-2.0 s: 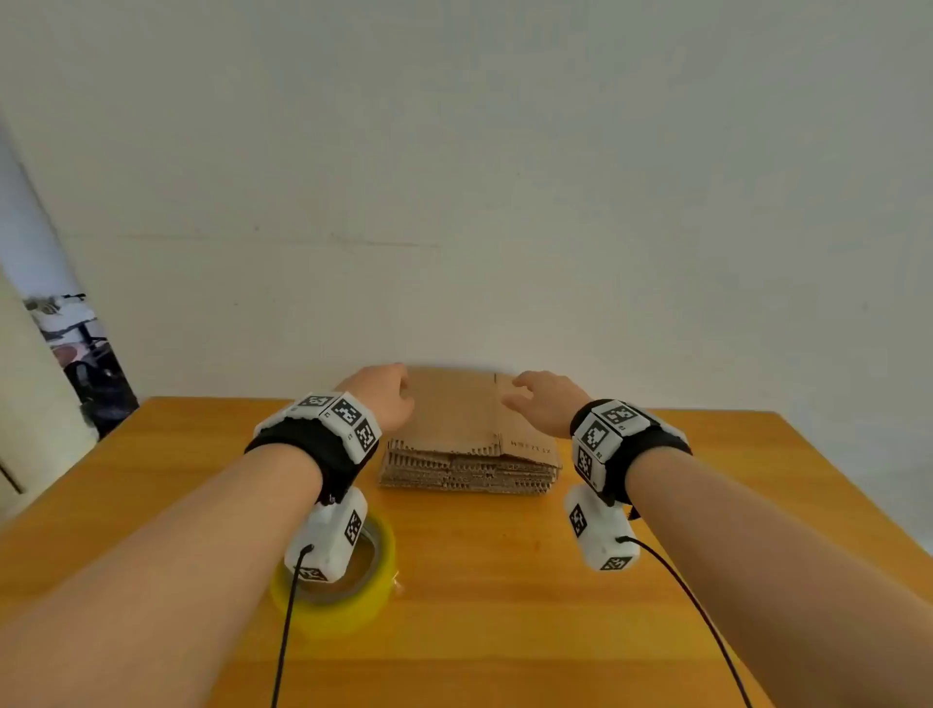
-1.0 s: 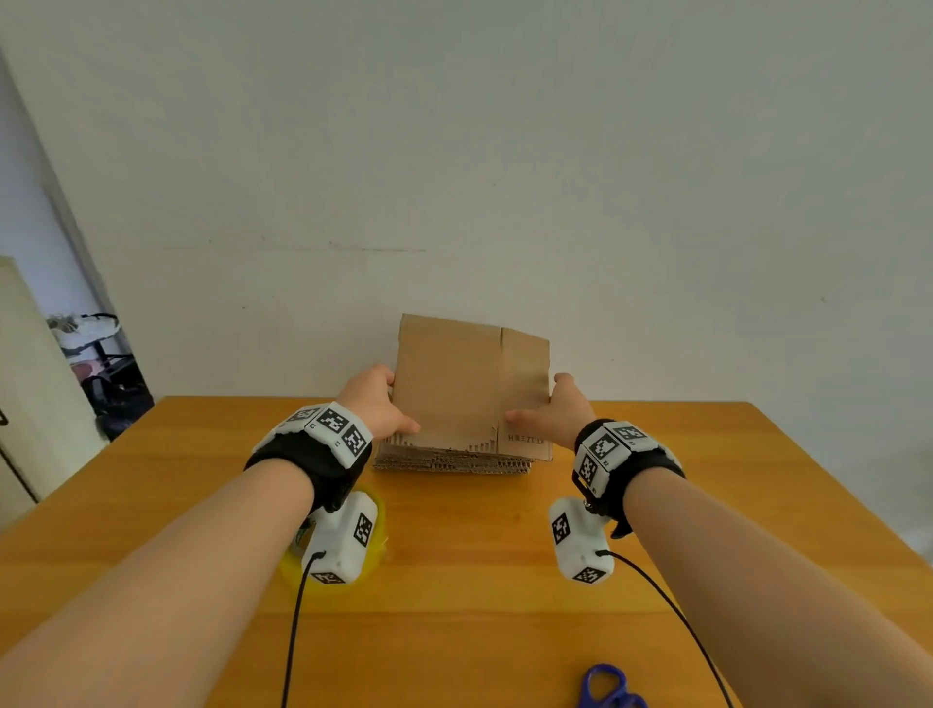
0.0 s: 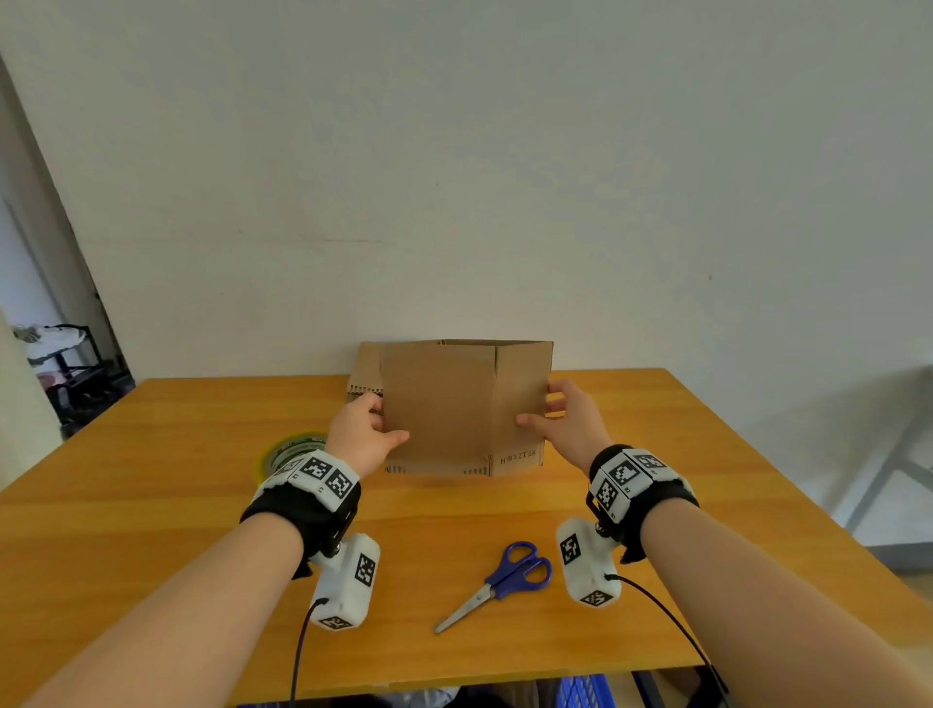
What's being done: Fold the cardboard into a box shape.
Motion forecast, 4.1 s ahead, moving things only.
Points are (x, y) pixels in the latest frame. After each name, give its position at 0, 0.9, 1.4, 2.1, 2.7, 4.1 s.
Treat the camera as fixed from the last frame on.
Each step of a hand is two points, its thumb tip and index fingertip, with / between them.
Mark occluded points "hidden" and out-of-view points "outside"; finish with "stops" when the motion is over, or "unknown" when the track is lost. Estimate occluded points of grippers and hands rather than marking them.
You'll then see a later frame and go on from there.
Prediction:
brown cardboard box: (466, 407) (446, 424) (447, 426) (448, 424) (453, 417) (447, 415)
left hand: (409, 434)/(395, 416) (392, 388)/(383, 391) (389, 391)/(387, 400) (390, 389)/(388, 395) (390, 403)/(392, 391) (407, 430)/(390, 387)
right hand: (517, 414)/(541, 387) (466, 434)/(501, 387) (482, 442)/(499, 391) (504, 386)/(494, 394) (514, 386)/(498, 389) (493, 408)/(484, 378)

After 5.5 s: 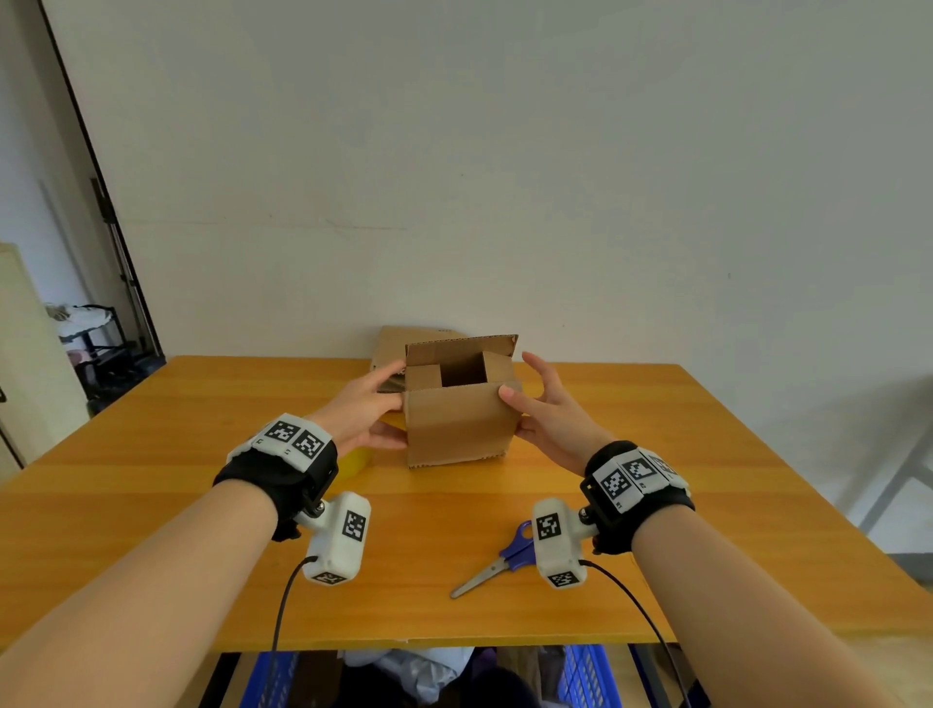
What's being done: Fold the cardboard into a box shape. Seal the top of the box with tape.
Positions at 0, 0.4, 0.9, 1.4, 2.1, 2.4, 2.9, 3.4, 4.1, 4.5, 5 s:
brown cardboard box: (461, 404) (462, 406) (458, 410) (460, 418) (454, 420) (454, 422) (454, 422) (457, 415) (460, 420) stops
yellowish packing tape roll: (337, 450) (337, 450) (337, 450) (337, 450) (337, 450) (328, 444) (337, 423) (384, 343) (425, 349) (431, 351) (440, 353)
left hand: (416, 406)/(410, 360) (428, 418)/(410, 355) (420, 392)/(423, 353) (419, 380)/(437, 370) (397, 376)/(412, 371) (367, 461)/(353, 426) (355, 422)/(354, 402) (404, 348)/(402, 326) (442, 366)/(438, 336) (453, 352)/(458, 320) (462, 357)/(478, 333)
right hand: (501, 391)/(517, 353) (497, 392)/(515, 346) (496, 383)/(504, 351) (500, 374)/(490, 363) (447, 395)/(450, 360) (445, 399)/(449, 367) (447, 398)/(449, 372) (449, 401)/(452, 373) (462, 357)/(458, 376) (487, 343)/(475, 347) (473, 356)/(478, 353)

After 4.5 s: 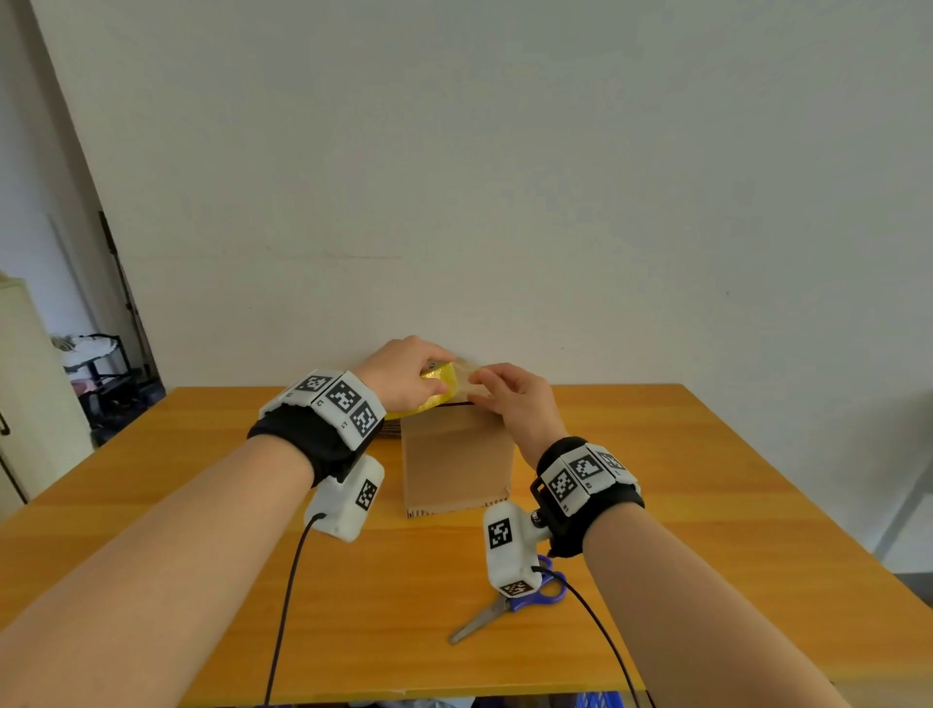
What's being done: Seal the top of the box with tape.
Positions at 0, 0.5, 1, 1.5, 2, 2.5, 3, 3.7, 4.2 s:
yellowish packing tape roll: (423, 388) (431, 391) (428, 395) (429, 394) (429, 379) (440, 359) (438, 362) (448, 351) (444, 355)
left hand: (449, 384)/(454, 350) (458, 388)/(474, 362) (453, 395)/(478, 368) (422, 435)/(421, 388) (397, 389)/(422, 352) (430, 346)/(413, 294) (416, 364)/(417, 353) (418, 355)/(426, 369) (412, 355)/(413, 354)
right hand: (483, 373)/(471, 377) (469, 387)/(475, 383) (474, 388)/(473, 383) (486, 382)/(481, 383) (491, 377)/(485, 383) (482, 380)/(478, 388) (483, 372)/(478, 389) (507, 377)/(502, 383) (520, 379)/(516, 381)

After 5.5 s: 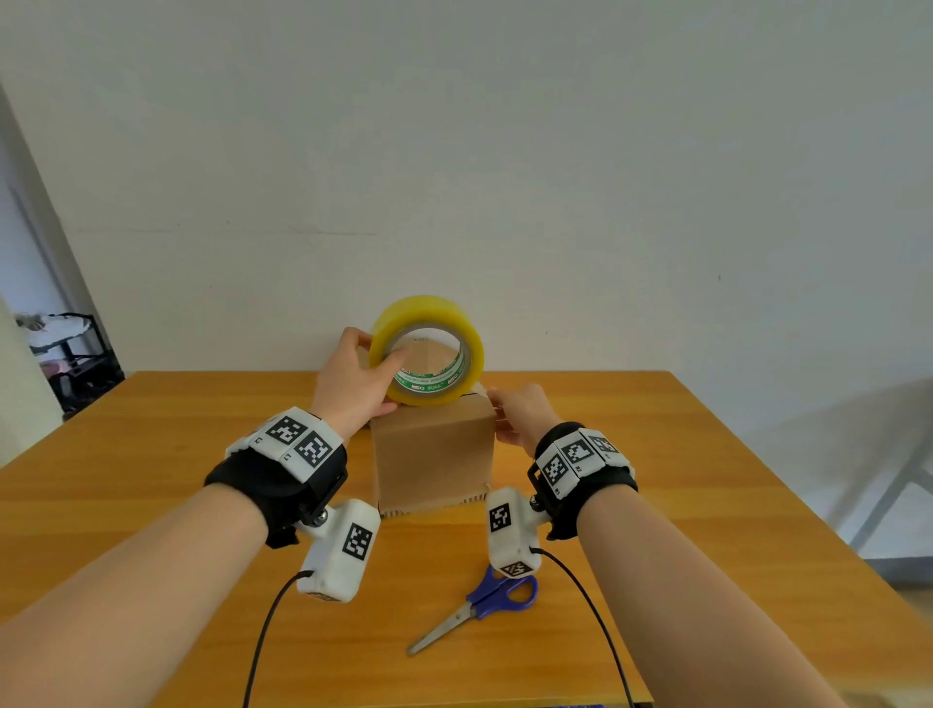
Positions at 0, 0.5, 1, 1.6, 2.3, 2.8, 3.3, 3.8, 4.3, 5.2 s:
yellowish packing tape roll: (426, 352) (426, 349) (429, 350) (410, 350) (360, 348) (356, 344) (325, 355) (313, 372) (317, 379) (327, 388)
left hand: (408, 343)/(383, 342) (409, 362)/(384, 346) (413, 359)/(391, 354) (377, 342)/(366, 343) (329, 337)/(322, 326) (323, 331)/(318, 317) (292, 341)/(292, 324) (281, 356)/(281, 337) (286, 365)/(283, 348) (298, 379)/(294, 357)
right hand: (489, 399)/(485, 409) (500, 395)/(493, 384) (427, 425)/(441, 364) (438, 438)/(454, 373) (422, 445)/(455, 357) (425, 463)/(448, 369) (423, 462)/(446, 365) (426, 460)/(447, 364) (403, 459)/(422, 353) (406, 432)/(442, 365)

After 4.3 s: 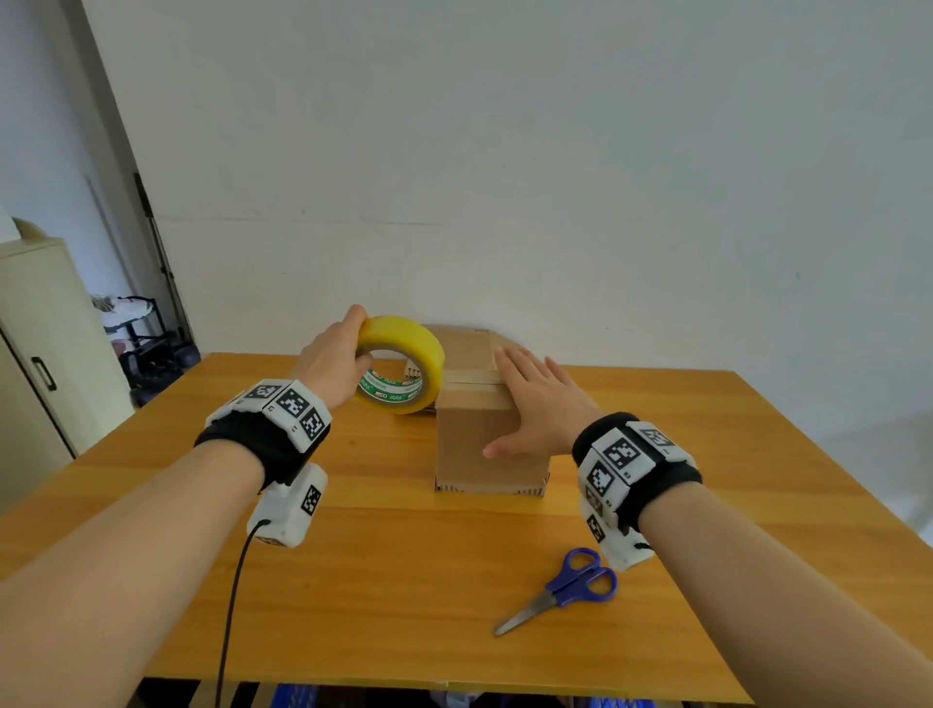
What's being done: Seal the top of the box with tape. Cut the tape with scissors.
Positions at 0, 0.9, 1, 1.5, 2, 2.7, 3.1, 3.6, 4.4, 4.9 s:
brown cardboard box: (493, 429) (504, 430) (505, 432) (514, 430) (514, 431) (507, 436) stops
yellowish packing tape roll: (397, 365) (405, 374) (409, 375) (413, 392) (402, 423) (409, 446) (431, 463) (436, 470) (417, 455) (408, 454)
blue-handled scissors: (555, 593) (555, 593) (555, 593) (555, 593) (555, 593) (555, 593) (555, 593) (556, 595) (521, 510) (497, 475)
left hand: (368, 350)/(366, 334) (379, 364)/(374, 343) (384, 366)/(378, 348) (423, 359)/(421, 341) (432, 394)/(422, 372) (451, 415)/(431, 396) (470, 425)/(447, 413) (472, 428)/(447, 419) (457, 421)/(445, 400) (448, 421)/(438, 400)
right hand: (480, 447)/(497, 343) (484, 420)/(516, 356) (462, 423)/(488, 357) (446, 418)/(457, 359) (452, 416)/(448, 370) (503, 428)/(505, 366) (561, 519)/(549, 502) (594, 577)/(572, 551) (553, 529)/(549, 538) (486, 467)/(505, 508)

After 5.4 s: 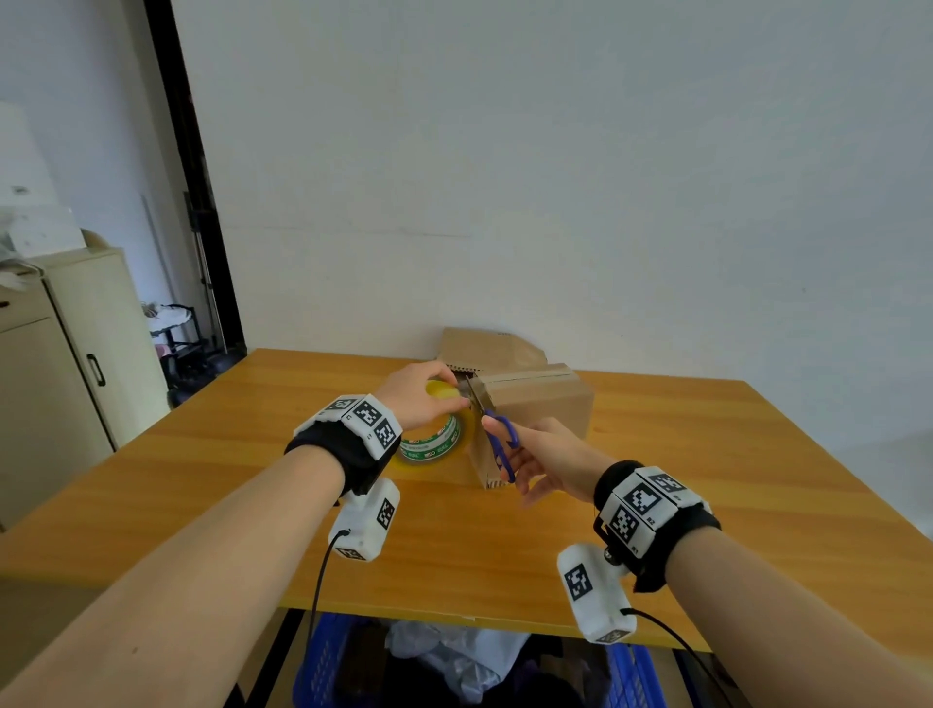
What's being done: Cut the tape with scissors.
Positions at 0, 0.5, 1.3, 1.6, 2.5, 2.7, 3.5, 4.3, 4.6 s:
yellowish packing tape roll: (430, 426) (431, 426) (427, 416) (424, 412) (415, 428) (413, 434) (409, 445) (407, 461) (407, 461)
blue-handled scissors: (491, 423) (489, 422) (489, 422) (490, 423) (502, 425) (501, 426) (503, 433) (500, 439) (509, 474)
left hand: (470, 396)/(459, 383) (470, 397)/(460, 382) (466, 405)/(460, 382) (461, 411)/(460, 385) (451, 416)/(445, 399) (446, 398)/(445, 398) (443, 441)/(433, 427) (449, 391)/(489, 373) (457, 384)/(490, 373)
right hand: (481, 417)/(492, 460) (478, 415)/(491, 456) (482, 431)/(498, 462) (481, 432)/(498, 459) (493, 437)/(508, 461) (492, 438)/(507, 461) (490, 442)/(504, 463) (482, 456)/(511, 479) (508, 499)/(543, 501)

